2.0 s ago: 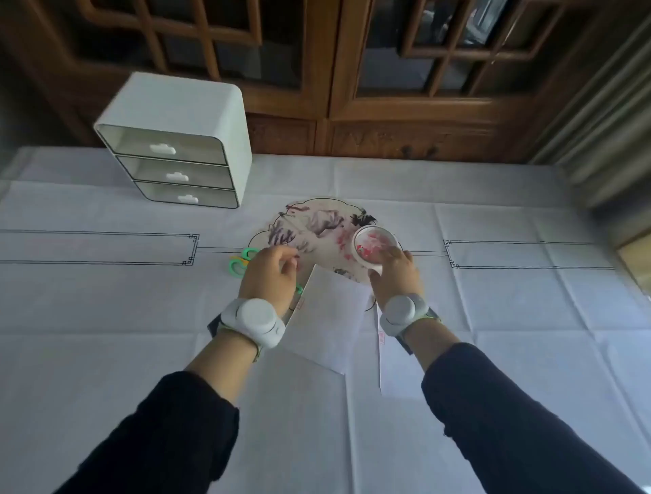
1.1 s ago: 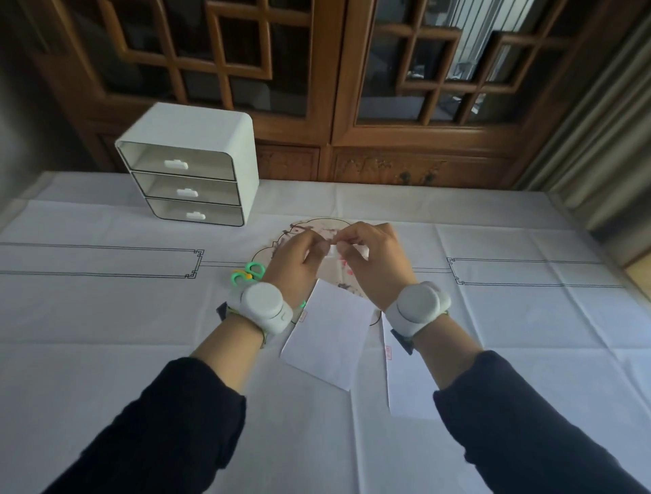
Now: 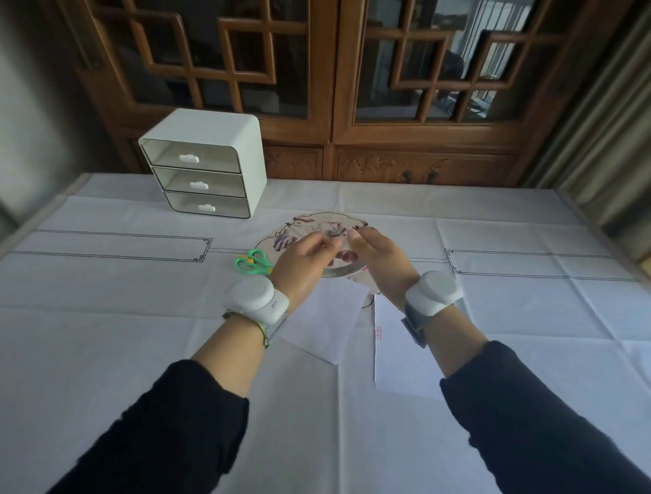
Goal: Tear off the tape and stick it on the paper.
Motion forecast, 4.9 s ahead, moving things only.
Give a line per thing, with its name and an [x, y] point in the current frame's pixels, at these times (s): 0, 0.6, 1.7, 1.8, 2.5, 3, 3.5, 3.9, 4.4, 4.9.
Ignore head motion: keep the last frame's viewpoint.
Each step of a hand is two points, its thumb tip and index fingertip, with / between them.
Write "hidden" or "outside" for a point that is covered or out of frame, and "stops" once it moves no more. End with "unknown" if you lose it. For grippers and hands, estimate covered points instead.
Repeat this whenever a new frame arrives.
white tape roll: [341, 259] [358, 270] [337, 286] [341, 287] [345, 285] [345, 275] [335, 275] [333, 273] [339, 279] [337, 274]
left hand: [342, 234]/[339, 255] [332, 253]/[343, 254] [326, 252]/[329, 279] [338, 253]/[338, 274] [327, 255]/[326, 283] [339, 272]/[337, 285] [338, 281]/[334, 288] [340, 285]/[335, 286] [341, 291]/[343, 282] [346, 289]/[347, 279]
right hand: [351, 228]/[347, 252] [383, 245]/[365, 264] [353, 256]/[357, 284] [350, 257]/[352, 283] [361, 259]/[361, 284] [357, 265]/[353, 266] [354, 269]/[353, 262] [350, 274]/[351, 267] [355, 276]/[359, 278] [358, 275]/[360, 261]

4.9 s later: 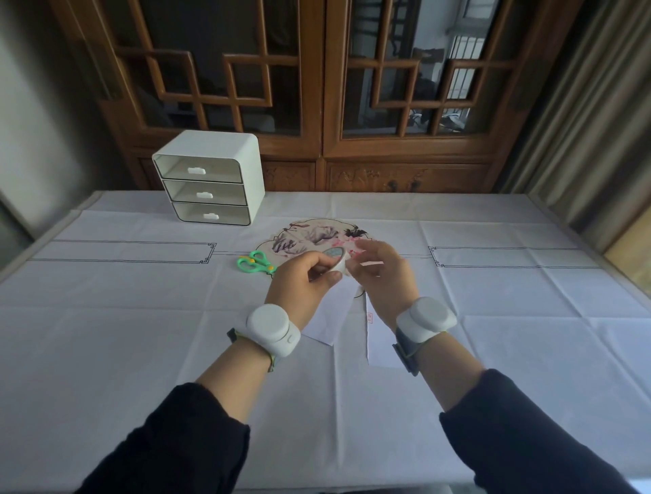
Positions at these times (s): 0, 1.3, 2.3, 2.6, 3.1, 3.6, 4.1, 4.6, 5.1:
white tape roll: [330, 259] [317, 271] [328, 278] [323, 271] [350, 281] [336, 276] [312, 264] [211, 262] [195, 263]
white paper with red mark: [384, 336] [392, 322] [400, 310] stops
white tape strip: hidden [336, 260] [352, 267] [363, 260] [387, 281] [388, 286] [352, 254] [235, 240] [219, 241]
left hand: [338, 271]/[338, 263] [325, 268]/[331, 258] [343, 278]/[345, 257] [336, 268]/[345, 255] [363, 284]/[364, 280] [363, 289]/[365, 281] [321, 263]/[332, 252] [221, 258]/[231, 246] [206, 258]/[217, 246]
right hand: [347, 259]/[349, 248] [371, 315]/[383, 286] [368, 257]/[366, 257] [399, 247]/[397, 247] [416, 278]/[413, 280] [420, 282]/[414, 283] [385, 240]/[380, 239] [288, 259]/[276, 255] [250, 261]/[254, 258]

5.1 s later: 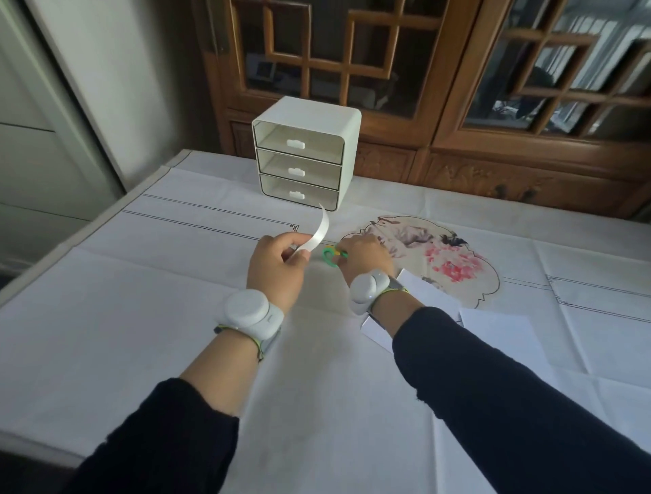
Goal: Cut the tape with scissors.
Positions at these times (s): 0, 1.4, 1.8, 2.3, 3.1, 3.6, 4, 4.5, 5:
white tape roll: [290, 252] [353, 275] [365, 288] [378, 312] [391, 308] [387, 307] [382, 308] [367, 281] [365, 297]
green scissors: [337, 256] [422, 310] [419, 306] [435, 302] [451, 328] [440, 331] [438, 329] [438, 319] [419, 332]
white tape strip: [319, 231] [388, 258] [397, 268] [395, 278] [417, 264] [424, 270] [419, 269] [398, 248] [382, 267]
left hand: [302, 248]/[315, 236] [366, 273]/[378, 262] [388, 284]/[406, 275] [399, 294]/[410, 281] [391, 295]/[419, 270] [390, 297]/[419, 278] [384, 300]/[413, 278] [364, 282]/[395, 254] [371, 313]/[382, 274]
right hand: [336, 255]/[339, 251] [445, 328]/[414, 319] [422, 314]/[430, 299] [431, 319]/[449, 321] [432, 346]/[447, 334] [426, 353]/[442, 348] [427, 348]/[443, 350] [421, 343]/[444, 312] [410, 348]/[420, 325]

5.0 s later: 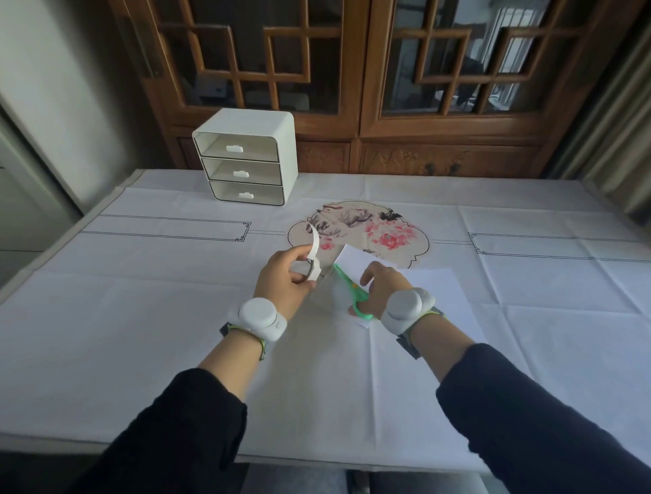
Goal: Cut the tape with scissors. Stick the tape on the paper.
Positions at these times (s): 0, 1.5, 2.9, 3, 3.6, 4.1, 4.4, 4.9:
white tape roll: [306, 269] [304, 282] stops
green scissors: [356, 291] [369, 293] stops
white tape strip: [315, 240] [424, 271] [439, 263] [439, 263] [432, 274] stops
left hand: [312, 281]/[316, 247] [403, 273]/[405, 271] [417, 258]/[422, 258] [413, 259]/[418, 255] [411, 268]/[400, 254] [410, 271]/[402, 259] [409, 271]/[404, 260] [404, 269]/[405, 265]
right hand: [351, 307]/[360, 287] [454, 261]/[446, 262] [472, 260]/[467, 248] [471, 263]/[466, 258] [461, 268]/[460, 276] [469, 274]/[467, 281] [470, 276]/[467, 287] [462, 263]/[472, 272]

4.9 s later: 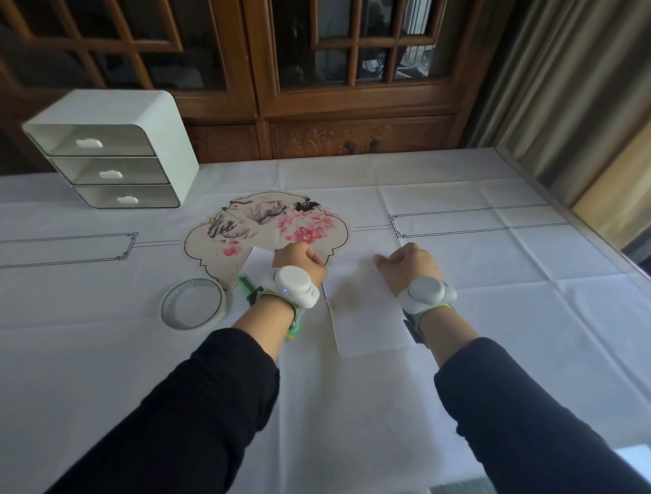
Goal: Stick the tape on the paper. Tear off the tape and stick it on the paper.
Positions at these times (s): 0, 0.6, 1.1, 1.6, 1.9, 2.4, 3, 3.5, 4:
white tape roll: [193, 305] [193, 305] [193, 305] [193, 305] [188, 310] [218, 285] [281, 271] [312, 291] [300, 288]
white tape strip: hidden hidden hidden hidden hidden hidden [327, 268] [360, 288] [365, 299]
left hand: [318, 267]/[320, 262] [332, 270]/[327, 269] [299, 260]/[315, 257] [200, 314]/[210, 308] [186, 335]/[204, 321] [233, 303]/[235, 287] [282, 277]/[284, 273] [325, 290]/[324, 283] [332, 302]/[332, 296]
right hand: [379, 253]/[392, 259] [375, 257]/[389, 260] [385, 253]/[385, 256] [330, 270]/[320, 268] [294, 284]/[286, 281] [253, 273]/[248, 270] [358, 255]/[355, 257] [396, 278]/[392, 281] [405, 288]/[398, 295]

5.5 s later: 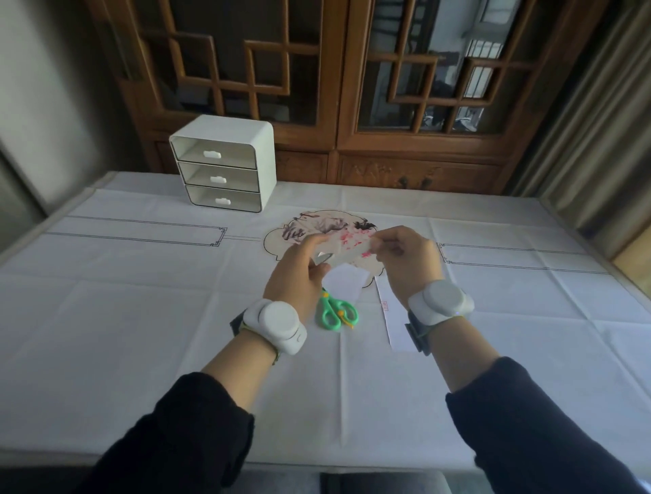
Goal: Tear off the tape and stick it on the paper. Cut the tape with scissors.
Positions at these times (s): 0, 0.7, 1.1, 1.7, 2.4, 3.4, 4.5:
white tape roll: [319, 260] [278, 268] [275, 269] [293, 256] [305, 258] [281, 269] [270, 281]
green scissors: [334, 308] [322, 296] [329, 281] [349, 285] [348, 282] [340, 304] [343, 320]
white tape strip: [349, 254] [300, 241] [294, 238] [319, 224] [337, 235] [292, 243] [337, 272]
left hand: [325, 262]/[333, 242] [284, 258]/[294, 255] [279, 267]/[294, 252] [292, 252]/[309, 236] [312, 261]/[329, 246] [274, 273]/[295, 253] [315, 286]/[319, 281]
right hand: [376, 240]/[371, 238] [331, 308]/[339, 296] [337, 292]/[345, 286] [329, 305]/[352, 290] [340, 302]/[343, 284] [336, 323]/[354, 305] [362, 271]/[355, 266]

